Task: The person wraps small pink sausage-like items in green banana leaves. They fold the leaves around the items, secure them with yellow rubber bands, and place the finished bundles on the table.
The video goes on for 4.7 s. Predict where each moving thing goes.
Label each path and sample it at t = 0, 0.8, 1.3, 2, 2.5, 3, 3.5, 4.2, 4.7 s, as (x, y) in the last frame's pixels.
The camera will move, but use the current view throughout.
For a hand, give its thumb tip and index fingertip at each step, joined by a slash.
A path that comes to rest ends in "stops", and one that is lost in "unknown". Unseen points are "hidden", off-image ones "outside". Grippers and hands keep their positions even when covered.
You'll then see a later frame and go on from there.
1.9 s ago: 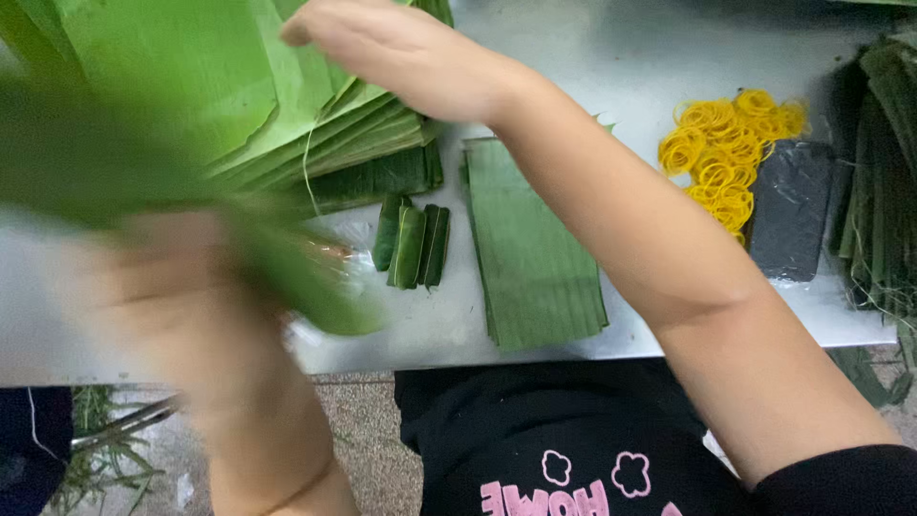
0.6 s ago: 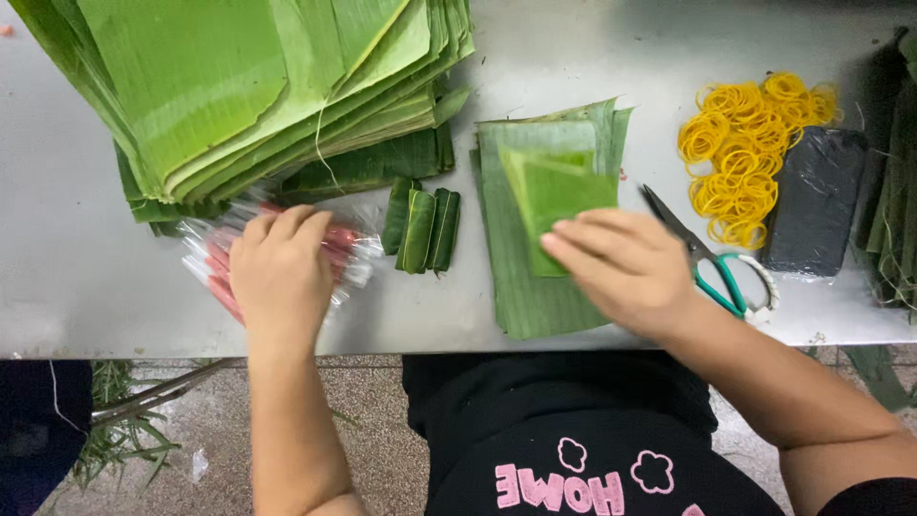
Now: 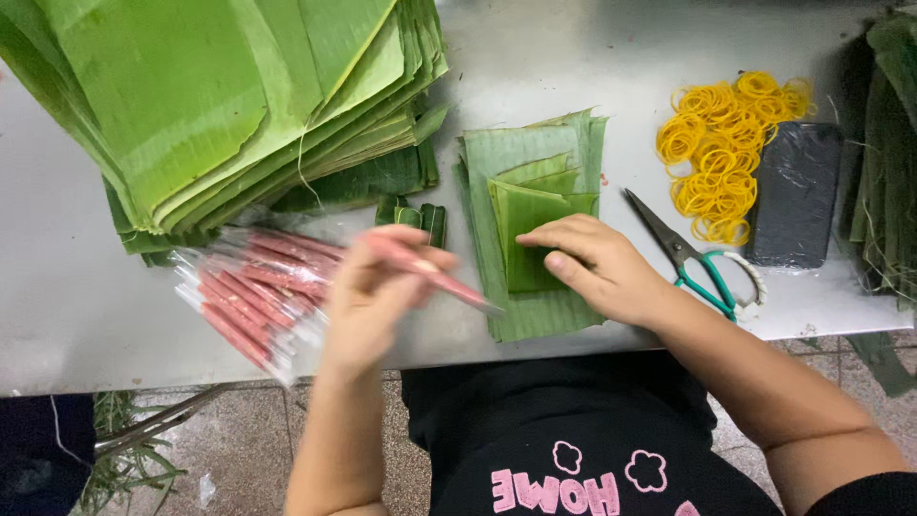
bright green banana leaf piece: (542, 234) (538, 231) (532, 213) (520, 205) (531, 216) (524, 243) (537, 259) hidden hidden
plastic-wrapped pink sausage: (427, 271) (535, 264) hidden hidden hidden hidden hidden hidden hidden
dark green banana leaf wrapper: (533, 251) (533, 251) (533, 251) (533, 251) (547, 244) (536, 223) (545, 232) (539, 236) (541, 218)
left hand: (415, 275)/(414, 246) (506, 264)/(494, 270) (529, 247)/(524, 235) (536, 298)/(522, 281) (534, 355)/(545, 326) (530, 331)/(541, 290) (532, 289)/(547, 266) (525, 276)/(513, 254) (522, 256)/(518, 229)
right hand: (546, 267)/(524, 244) (569, 265)/(590, 269) (552, 254)/(548, 238) (557, 238)/(535, 199) (565, 250)/(550, 221) (549, 284)/(537, 250) (566, 292)/(553, 266) (550, 276)/(544, 249) (551, 251)/(546, 218)

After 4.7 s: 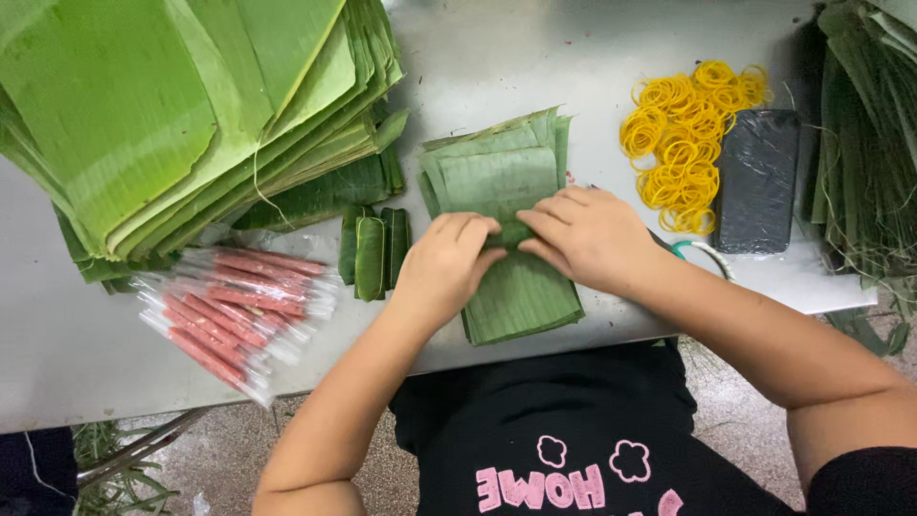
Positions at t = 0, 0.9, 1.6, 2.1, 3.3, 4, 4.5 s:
dark green banana leaf wrapper: (509, 218) (511, 274) (536, 293) (559, 315) (589, 320) (558, 310) (524, 279)
yellow rubber band: hidden hidden hidden hidden hidden (731, 173) (541, 266)
left hand: (499, 255)/(492, 228) (528, 285)/(518, 245) (530, 347)/(509, 225) (530, 327)/(568, 275) (586, 353)/(575, 271) (562, 368)/(530, 251) (514, 346)/(514, 225)
right hand: (527, 249)/(520, 216) (529, 266)/(504, 223) (547, 340)/(528, 252) (549, 334)/(536, 305) (610, 282)/(594, 244) (724, 193)/(732, 191) (553, 270)/(557, 268)

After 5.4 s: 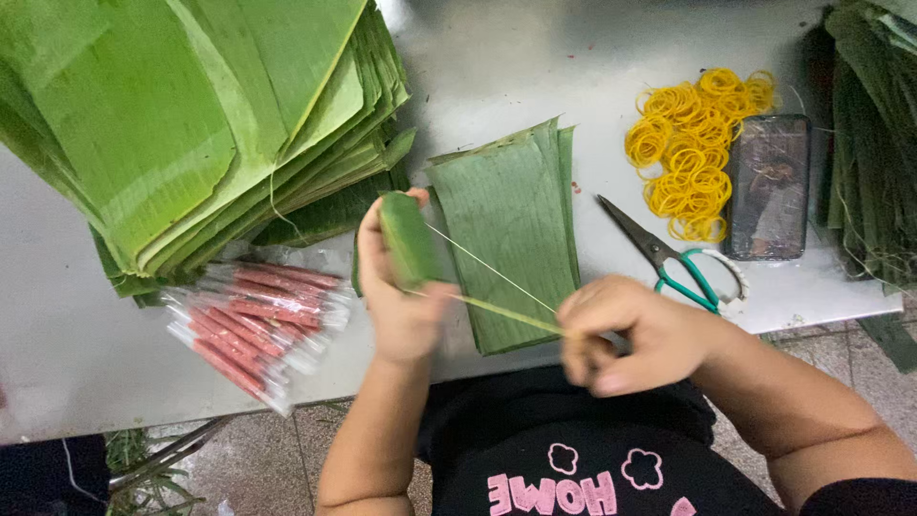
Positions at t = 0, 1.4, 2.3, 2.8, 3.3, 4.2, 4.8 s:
dark green banana leaf wrapper: (408, 244) (331, 266) (325, 272) stops
bright green banana leaf: (294, 57) (294, 57) (243, 109) (416, 186) (359, 193) (336, 216) (555, 249)
thin banana leaf strip: hidden hidden hidden hidden hidden (549, 260) (654, 296)
left hand: (450, 290)/(392, 199) (342, 314)/(312, 244) (268, 269)/(257, 228) (429, 259)/(434, 230) (393, 217)/(434, 199) (342, 209)/(384, 177) (533, 312)/(547, 274)
right hand: (597, 378)/(578, 372) (371, 159)/(366, 143) (296, 125)/(288, 113) (505, 192)/(501, 162) (629, 188)/(628, 183) (550, 299)/(551, 324) (679, 248)/(712, 143)

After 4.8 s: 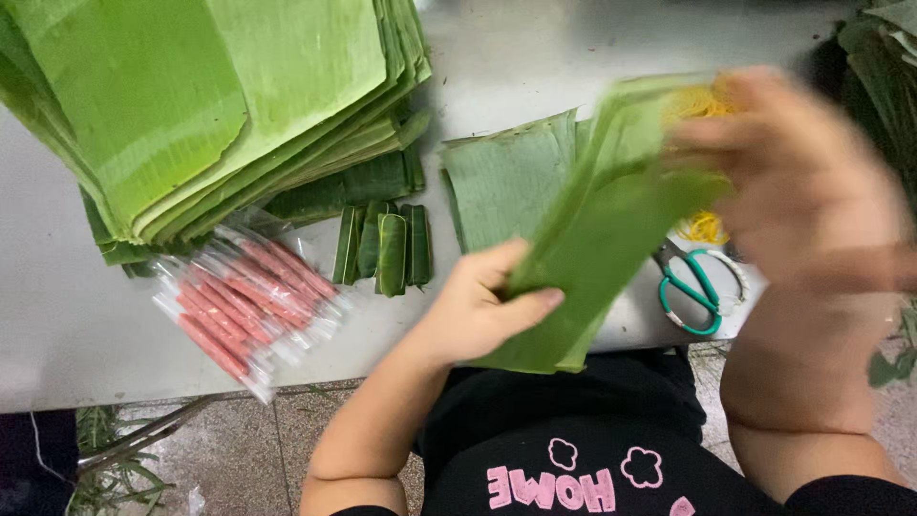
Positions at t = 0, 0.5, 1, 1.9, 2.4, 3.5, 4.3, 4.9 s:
bright green banana leaf: (602, 229) (608, 269) (558, 318) (541, 236) (522, 229) (522, 225) (516, 196) (518, 252)
thin banana leaf strip: (672, 289) (882, 358) (857, 392) hidden hidden hidden hidden hidden
dark green banana leaf wrapper: (509, 201) (509, 201) (509, 201) (509, 201) (509, 201) (509, 201) (509, 201) (531, 217)
left hand: (551, 299)/(565, 262) (545, 277)/(563, 266) (555, 283)/(570, 275) (320, 293)/(311, 272) (188, 320)/(175, 328) (516, 300)/(510, 261) (502, 239)/(509, 207) (519, 333)/(527, 304)
right hand: (712, 239)/(748, 138) (638, 281)/(644, 160) (749, 311)/(745, 268) (581, 253)/(555, 236) (519, 301)/(503, 270) (551, 293)/(539, 257) (555, 238)/(529, 207) (552, 315)/(537, 255)

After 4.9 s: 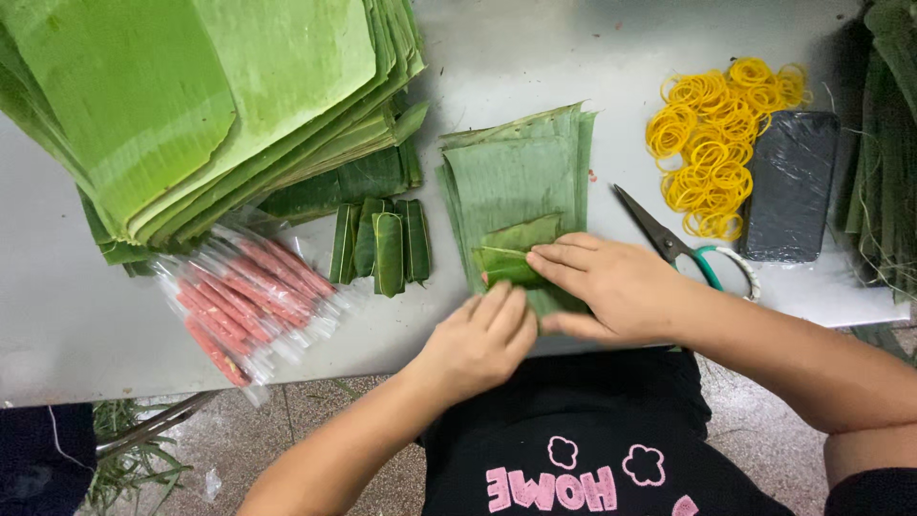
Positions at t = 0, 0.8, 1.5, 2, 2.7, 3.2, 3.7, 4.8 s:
dark green banana leaf wrapper: (519, 229) (521, 238) (506, 188) (524, 239) (533, 274) (540, 308) (559, 312) (584, 303)
left hand: (518, 336)/(526, 307) (512, 266)/(503, 243) (501, 222)/(484, 177) (529, 254)/(512, 200) (550, 302)/(513, 205) (539, 314)/(533, 228) (530, 309)/(583, 273) (587, 351)/(541, 242)
right hand: (552, 319)/(537, 257) (535, 264)/(529, 232) (540, 225)/(519, 181) (548, 246)/(531, 177) (542, 332)/(519, 249) (540, 348)/(516, 273) (533, 331)/(533, 295) (670, 132)/(665, 114)

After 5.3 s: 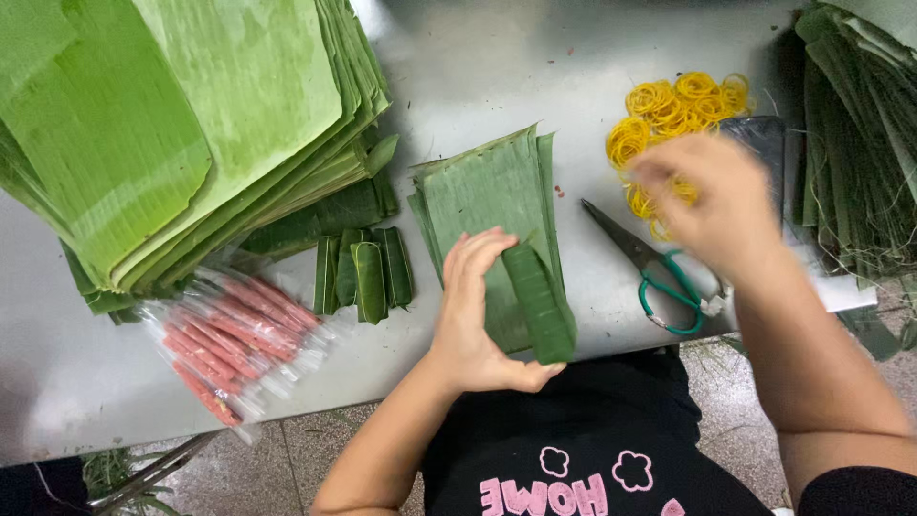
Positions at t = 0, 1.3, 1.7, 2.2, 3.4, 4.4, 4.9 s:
dark green banana leaf wrapper: (539, 302) (465, 318) (469, 273) (442, 352) (322, 291) stops
yellow rubber band: (633, 183) (520, 250) (501, 281) (448, 324) hidden hidden hidden
glossy green banana leaf: (103, 126) (103, 126) (103, 126) (103, 126) (32, 135) (300, 249) (410, 234)
left hand: (553, 361)/(506, 245) (522, 343)/(419, 307) (522, 317)/(425, 225) (453, 413)/(428, 284) (41, 170)/(22, 155) (307, 242)/(324, 212) (383, 226)/(425, 213)
right hand: (640, 177)/(637, 173) (525, 277)/(499, 222) (504, 327)/(476, 288) (476, 277)/(470, 294) (504, 280)/(487, 272) (637, 157)/(626, 135) (683, 178)/(650, 235)

